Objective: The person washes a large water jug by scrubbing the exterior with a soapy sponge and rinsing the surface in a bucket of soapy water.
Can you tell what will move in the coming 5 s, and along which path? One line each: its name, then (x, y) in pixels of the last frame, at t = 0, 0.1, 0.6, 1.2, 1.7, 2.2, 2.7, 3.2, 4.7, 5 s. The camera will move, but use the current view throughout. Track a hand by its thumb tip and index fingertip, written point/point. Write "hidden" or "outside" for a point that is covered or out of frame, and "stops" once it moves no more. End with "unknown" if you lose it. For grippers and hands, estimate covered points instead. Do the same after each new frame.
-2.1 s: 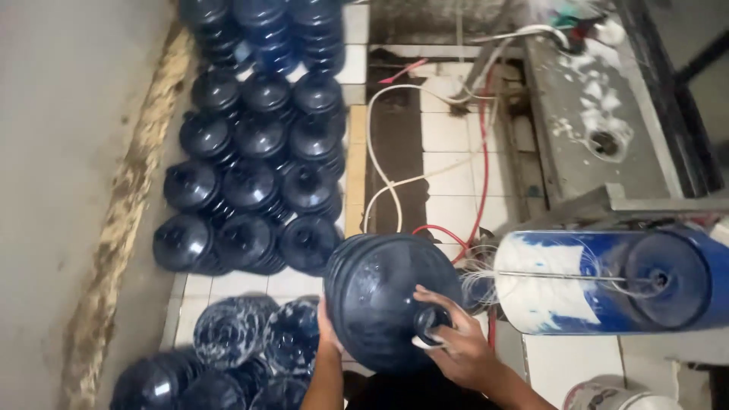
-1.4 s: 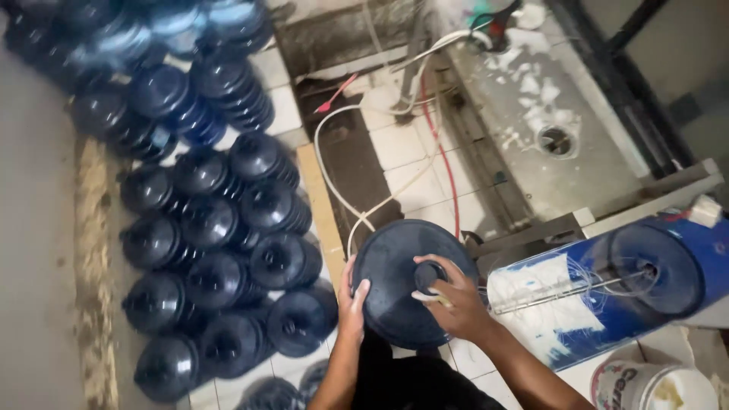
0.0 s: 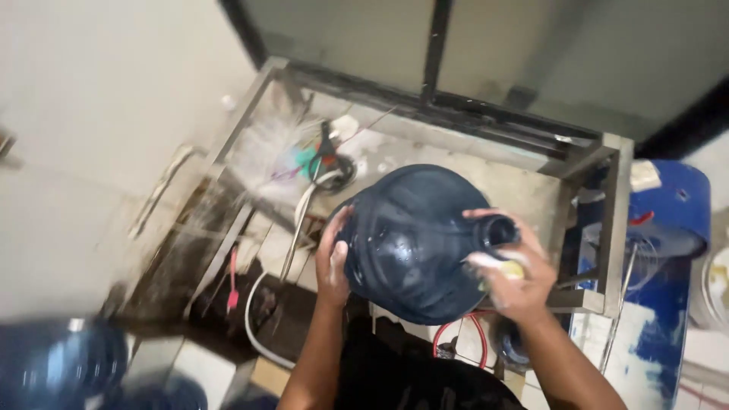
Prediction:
large blue water jug: (415, 244) (426, 228) (422, 136) (432, 116) (417, 116) (408, 116) (414, 113) (430, 110) (408, 91) (415, 100)
yellow and green sponge: (505, 269) (512, 253) (421, 146) (426, 151) (451, 116) (429, 131) (438, 137) (471, 103) (465, 143) (446, 94)
left hand: (341, 245)/(342, 215) (340, 220)/(347, 194) (412, 183)/(387, 121) (440, 134)/(438, 117) (439, 143)/(422, 112) (418, 147)/(407, 122) (416, 151)/(414, 126) (427, 129)/(412, 106) (420, 124)/(415, 113) (428, 146)/(425, 132)
right hand: (472, 260)/(483, 256) (481, 240)/(492, 236) (412, 149)/(419, 142) (420, 157)/(429, 138) (440, 127)/(452, 104) (435, 140)/(430, 120) (434, 146)/(438, 115) (462, 118)/(459, 88) (464, 138)/(469, 117) (448, 110)/(445, 89)

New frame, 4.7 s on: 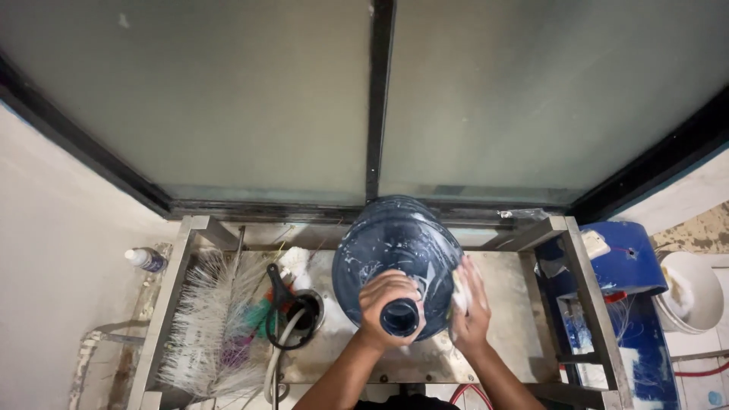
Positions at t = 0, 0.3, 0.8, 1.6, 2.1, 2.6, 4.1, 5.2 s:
large blue water jug: (398, 265) (405, 270) (409, 268) (407, 270) (405, 266) (431, 275) (391, 282) (378, 282)
yellow and green sponge: (460, 289) (424, 236) (402, 237) (450, 252) (409, 231) (397, 238) (439, 258) (438, 304)
left hand: (422, 302)/(415, 294) (436, 322)/(430, 312) (445, 348)/(436, 330) (419, 328)/(417, 313) (415, 319)/(414, 302) (454, 363)/(454, 336) (407, 309)/(396, 302) (403, 333)/(400, 311)
right hand: (458, 284)/(455, 259) (431, 253)/(421, 230) (408, 261)/(392, 237) (442, 264)/(422, 243) (408, 253)/(392, 236) (402, 250)/(389, 234) (432, 262)/(430, 238) (433, 302)/(438, 275)

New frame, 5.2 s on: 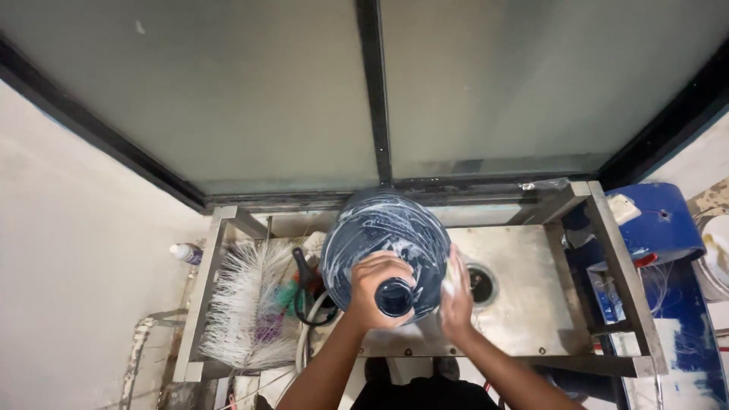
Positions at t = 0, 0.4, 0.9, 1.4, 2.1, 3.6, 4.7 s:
large blue water jug: (385, 256) (375, 255) (370, 252) (373, 247) (378, 249) (386, 273) (381, 277)
yellow and green sponge: (450, 277) (433, 249) (413, 252) (407, 285) (439, 232) (435, 217) (428, 260)
left hand: (413, 304)/(408, 282) (402, 293)/(397, 272) (397, 283)/(389, 265) (410, 264)/(394, 244) (438, 283)/(433, 243) (417, 295)/(413, 281) (408, 305)/(400, 289)
right hand: (445, 276)/(449, 248) (436, 254)/(428, 231) (405, 269)/(396, 244) (398, 291)/(403, 259) (438, 255)/(438, 228) (436, 226)/(426, 214) (428, 276)/(421, 241)

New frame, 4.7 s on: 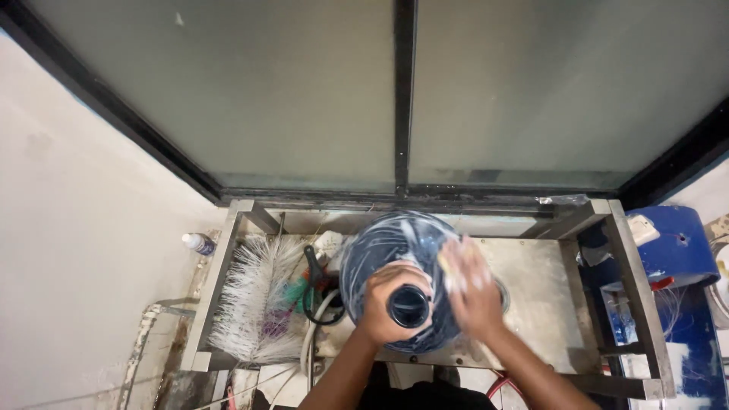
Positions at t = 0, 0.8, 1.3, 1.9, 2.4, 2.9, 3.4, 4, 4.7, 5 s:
yellow and green sponge: (451, 266) (470, 244) (435, 266) (410, 288) (412, 283) (485, 328) outside outside outside outside
left hand: (432, 310)/(425, 293) (410, 277)/(399, 269) (305, 289)/(302, 278) (308, 283)/(325, 289) (364, 290)/(331, 267) (374, 282)/(360, 257) (512, 376)/(512, 365) outside outside outside
right hand: (450, 283)/(446, 247) (475, 258)/(466, 243) (434, 274)/(429, 249) (402, 300)/(403, 265) (408, 298)/(409, 267) (487, 333)/(486, 315) outside outside outside outside

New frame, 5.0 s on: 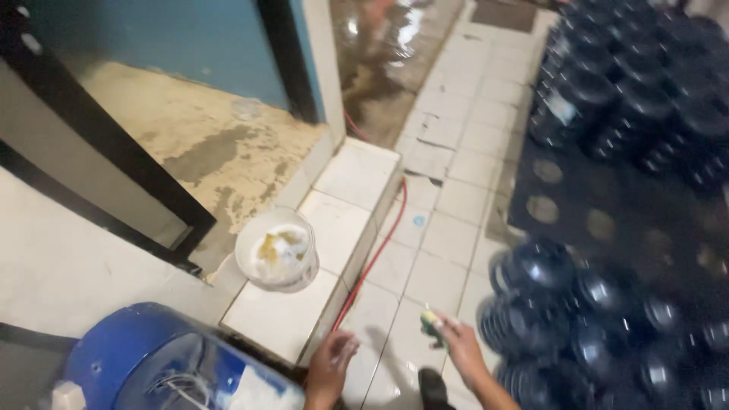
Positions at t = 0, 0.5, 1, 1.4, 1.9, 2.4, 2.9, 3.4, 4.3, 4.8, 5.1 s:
yellow and green sponge: (433, 325) (427, 256) (374, 219) (356, 197) (338, 235) (341, 243) (344, 248) hidden hidden (343, 222) (330, 269)
left hand: (354, 342)/(353, 335) (391, 284)/(386, 279) (350, 228)/(345, 227) (350, 209)/(341, 205) (361, 231)/(341, 228) (353, 242)/(341, 241) (350, 239)/(344, 241) (354, 252)/(340, 253) (325, 226)/(330, 228) (345, 226)/(331, 232) (333, 288)/(320, 296)
right hand: (438, 322)/(428, 315) (428, 249)/(417, 249) (374, 213)/(366, 216) (355, 190)/(351, 196) (343, 238)/(338, 237) (344, 242)/(340, 240) (343, 243)/(341, 241) (346, 245)/(345, 243) (330, 226)/(335, 233) (337, 216)/(327, 221) (314, 259)/(305, 275)

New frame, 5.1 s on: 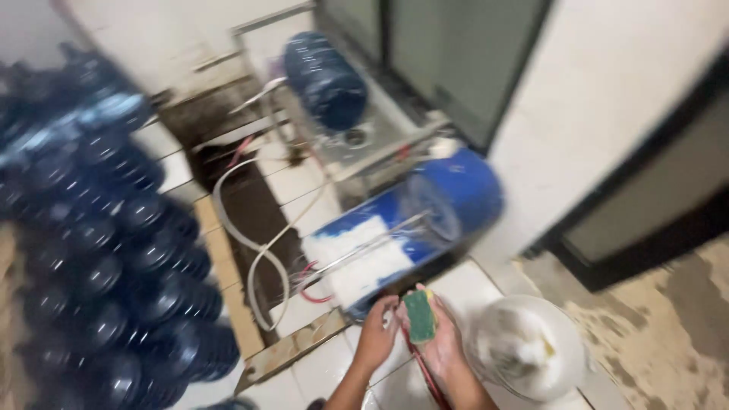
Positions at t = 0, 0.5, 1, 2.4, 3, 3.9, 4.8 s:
large blue water jug: (326, 82) (326, 82) (326, 82) (272, 78) (287, 92) (283, 82) (285, 89)
yellow and green sponge: (420, 315) (260, 224) (224, 177) (280, 34) (290, 35) (275, 38) (255, 38)
left hand: (399, 315)/(394, 299) (230, 238)/(230, 225) (89, 216)/(89, 214) (266, 29)/(275, 24) (271, 36)/(282, 31) stops
right hand: (434, 300)/(419, 287) (271, 207)/(259, 204) (232, 161)/(221, 165) (277, 31)/(285, 34) (282, 37)/(294, 38) (271, 42)/(282, 30) (247, 42)/(258, 29)

